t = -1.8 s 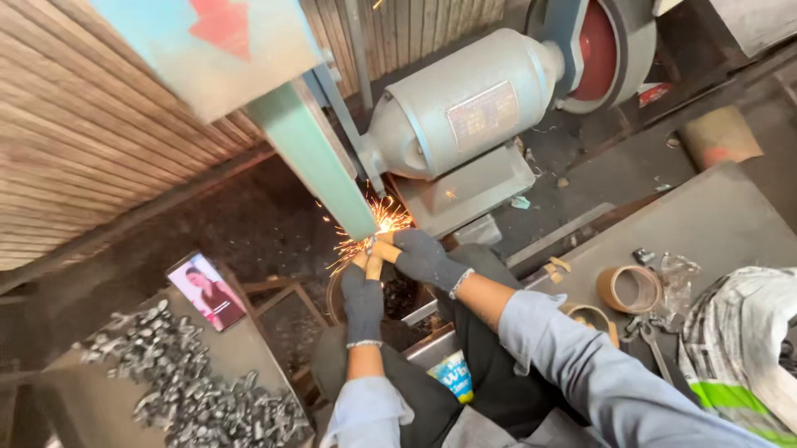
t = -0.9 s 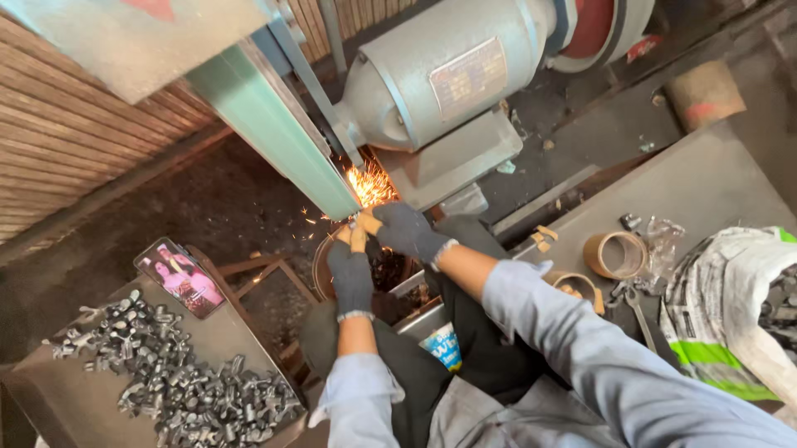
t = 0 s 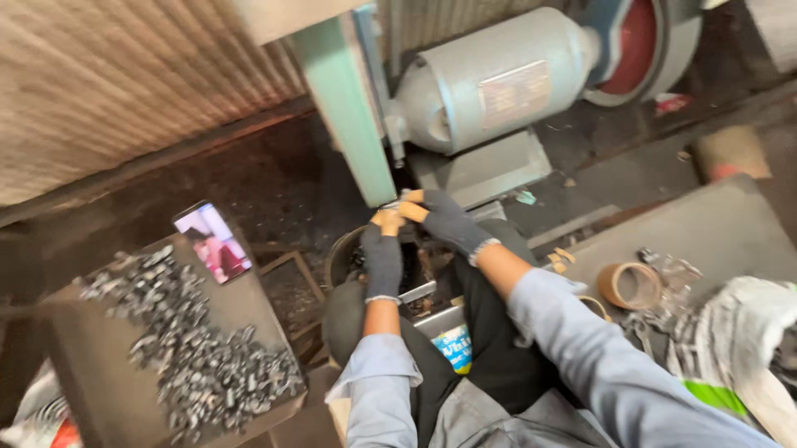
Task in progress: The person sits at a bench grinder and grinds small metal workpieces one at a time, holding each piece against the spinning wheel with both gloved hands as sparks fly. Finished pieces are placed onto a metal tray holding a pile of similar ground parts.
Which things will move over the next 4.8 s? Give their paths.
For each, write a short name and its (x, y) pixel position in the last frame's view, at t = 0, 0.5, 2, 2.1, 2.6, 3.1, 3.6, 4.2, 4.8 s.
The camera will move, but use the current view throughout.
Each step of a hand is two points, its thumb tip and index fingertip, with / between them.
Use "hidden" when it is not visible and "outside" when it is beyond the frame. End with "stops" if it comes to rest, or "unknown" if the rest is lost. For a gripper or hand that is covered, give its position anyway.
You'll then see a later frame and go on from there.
small metal workpiece: (392, 205) (409, 198) hidden hidden hidden hidden hidden hidden hidden
small metal workpiece: hidden hidden hidden hidden (408, 265) (376, 214) (388, 219) (395, 203) (399, 204)
left hand: (391, 212)/(400, 210) (409, 211)/(414, 207) (262, 313)/(259, 316) (253, 315)/(244, 307) (416, 272)/(409, 259) (382, 218)/(387, 213) (386, 229)/(384, 216) (398, 210)/(402, 206) (398, 212)/(406, 209)
right hand: (402, 208)/(399, 207) (422, 206)/(417, 206) (407, 260)/(406, 242) (390, 301)/(386, 286) (413, 266)/(404, 268) (382, 213)/(388, 215) (396, 224)/(386, 219) (404, 204)/(405, 210) (406, 208)/(404, 208)

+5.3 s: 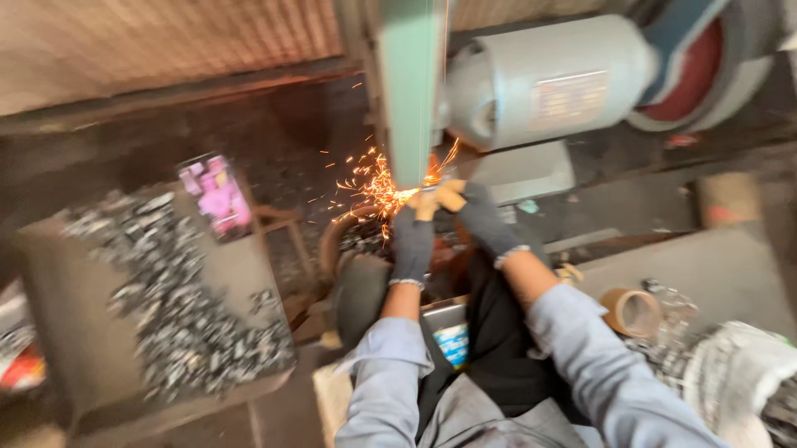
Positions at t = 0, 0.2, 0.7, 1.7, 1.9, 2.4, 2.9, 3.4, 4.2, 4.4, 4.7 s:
small metal workpiece: (427, 188) (429, 221) (410, 198) hidden hidden hidden hidden hidden hidden hidden hidden
small metal workpiece: hidden hidden hidden hidden hidden (430, 263) (398, 200) (408, 204) (413, 199) (406, 199) (418, 193)
left hand: (429, 194)/(435, 188) (436, 232)/(419, 200) (408, 204)/(411, 214) (260, 299)/(254, 286) (262, 282)/(250, 267) (439, 276)/(434, 260) (401, 206)/(403, 200) (405, 215)/(403, 201) (411, 212)/(407, 200) (406, 212)/(406, 204) (416, 205)/(418, 202)
right hand: (441, 195)/(436, 203) (458, 252)/(435, 225) (417, 198)/(413, 205) (411, 272)/(410, 251) (395, 303)/(391, 280) (439, 263)/(426, 256) (401, 203)/(397, 197) (421, 212)/(414, 204) (427, 210)/(421, 200) (416, 205)/(411, 195) (420, 193)/(419, 191)

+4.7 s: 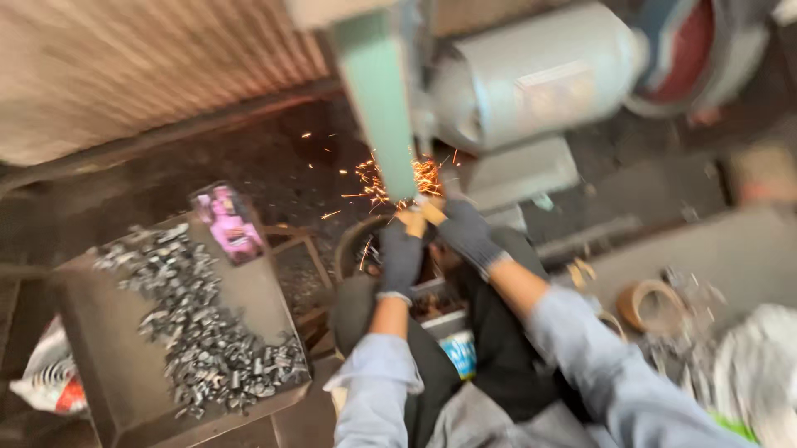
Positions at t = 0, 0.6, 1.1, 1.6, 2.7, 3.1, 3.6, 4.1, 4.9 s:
small metal workpiece: (418, 202) (429, 211) (428, 197) (424, 228) (405, 252) hidden hidden hidden hidden
small metal workpiece: hidden hidden hidden hidden hidden (308, 277) (434, 276) (400, 210) (426, 255)
left hand: (417, 213)/(420, 210) (425, 222)/(427, 210) (423, 202)/(429, 197) (423, 240)/(420, 230) (258, 290)/(256, 289) (311, 288)/(303, 274) (446, 291)/(448, 280) (407, 220)/(405, 219) (259, 259)/(250, 244)
right hand: (420, 201)/(421, 199) (437, 219)/(434, 206) (430, 200)/(429, 203) (436, 233)/(429, 240) (425, 259)/(425, 244) (387, 285)/(384, 278) (441, 278)/(428, 275) (405, 210)/(414, 215) (428, 263)/(425, 254)

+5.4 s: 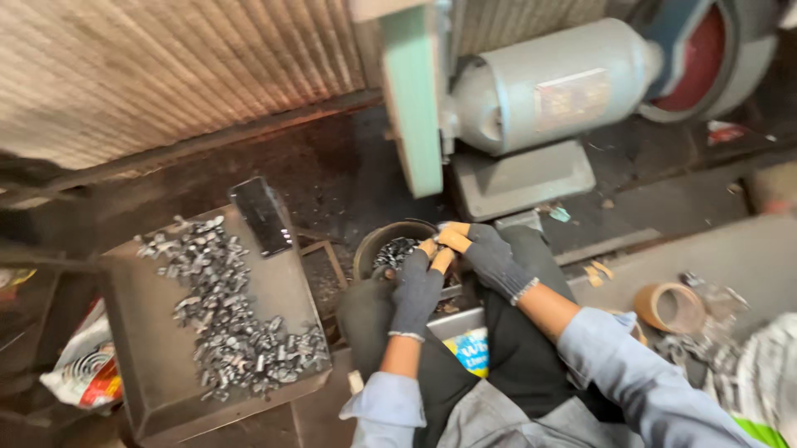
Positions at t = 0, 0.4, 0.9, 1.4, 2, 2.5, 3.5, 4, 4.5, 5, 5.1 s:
small metal workpiece: (437, 238) (425, 210) (426, 213) (423, 209) (439, 225) (438, 202) (424, 208) (446, 200) hidden hidden hidden
small metal workpiece: hidden hidden hidden hidden hidden hidden hidden hidden hidden (451, 257) (445, 242)
left hand: (433, 250)/(427, 241) (428, 230)/(430, 222) (429, 222)/(430, 214) (428, 219)/(431, 218) (440, 230)/(437, 218) (435, 209)/(440, 204) (425, 214)/(432, 214) (430, 212)/(426, 205) (299, 288)/(290, 276) (457, 269)/(456, 258) (450, 254)/(450, 244)
right hand: (444, 235)/(437, 244) (433, 221)/(427, 219) (434, 216)/(432, 210) (430, 213)/(436, 214) (451, 230)/(451, 207) (445, 207)/(444, 208) (432, 207)/(431, 216) (454, 204)/(454, 203) (416, 302)/(413, 280) (459, 252)/(450, 258) (450, 243)/(444, 249)

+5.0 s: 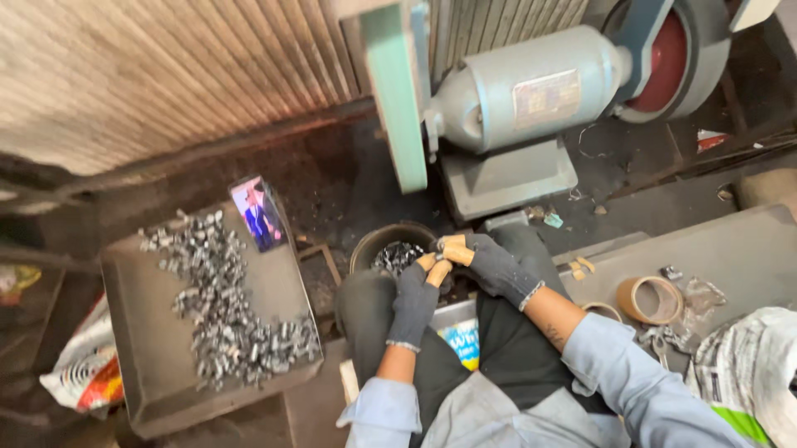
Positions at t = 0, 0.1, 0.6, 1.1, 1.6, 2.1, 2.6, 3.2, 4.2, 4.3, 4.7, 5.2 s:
small metal workpiece: (438, 253) (433, 238) (406, 216) (413, 207) (425, 199) (428, 202) (433, 200) (428, 218) (405, 237) hidden hidden hidden
left hand: (445, 264)/(444, 254) (437, 249)/(438, 241) (410, 224)/(412, 217) (413, 218)/(412, 208) (427, 208)/(429, 206) (424, 208)/(431, 202) (433, 206)/(439, 203) (424, 224)/(427, 216) (307, 289)/(303, 277) (290, 317)/(280, 311) (290, 316)/(276, 304) (299, 291)/(284, 284)
right hand: (445, 246)/(437, 253) (437, 238)/(433, 245) (414, 215)/(417, 217) (422, 211)/(414, 205) (437, 204)/(436, 204) (435, 209)/(430, 204) (442, 204)/(440, 203) (436, 218)/(430, 220) (437, 248)/(438, 241) (431, 269)/(429, 258) (437, 291)/(434, 273) (428, 298)/(425, 283)

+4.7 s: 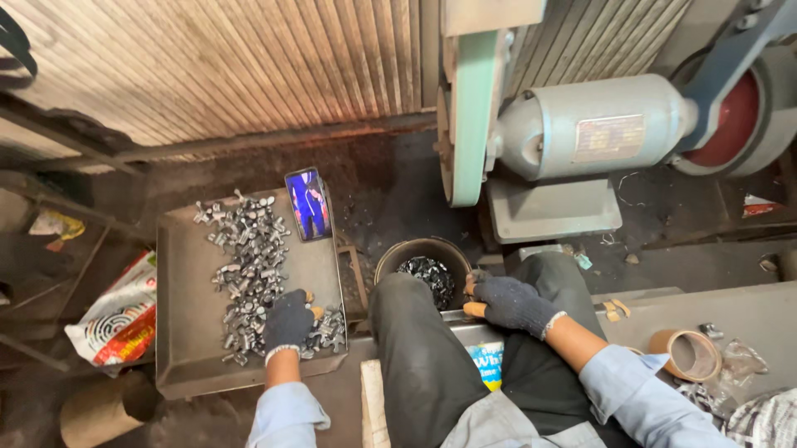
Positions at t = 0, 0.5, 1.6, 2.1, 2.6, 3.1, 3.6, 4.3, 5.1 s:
small metal workpiece: hidden hidden (460, 235) (456, 229) (456, 227) (471, 236) (464, 221) (472, 247) (479, 216)
left hand: (319, 310)/(307, 295) (335, 286)/(321, 277) (464, 247)/(468, 243) (454, 243)/(453, 234) (456, 236)/(458, 233) (470, 245)/(465, 233) (460, 226)/(467, 225) (469, 254)/(468, 247) (474, 224)/(475, 225)
right hand: (468, 310)/(467, 292) (459, 315)/(457, 300) (465, 240)/(462, 239) (461, 235)/(463, 242) (462, 231)/(462, 230) (482, 238)/(480, 224) (473, 222)/(469, 221) (488, 253)/(480, 255) (484, 219)/(479, 222)

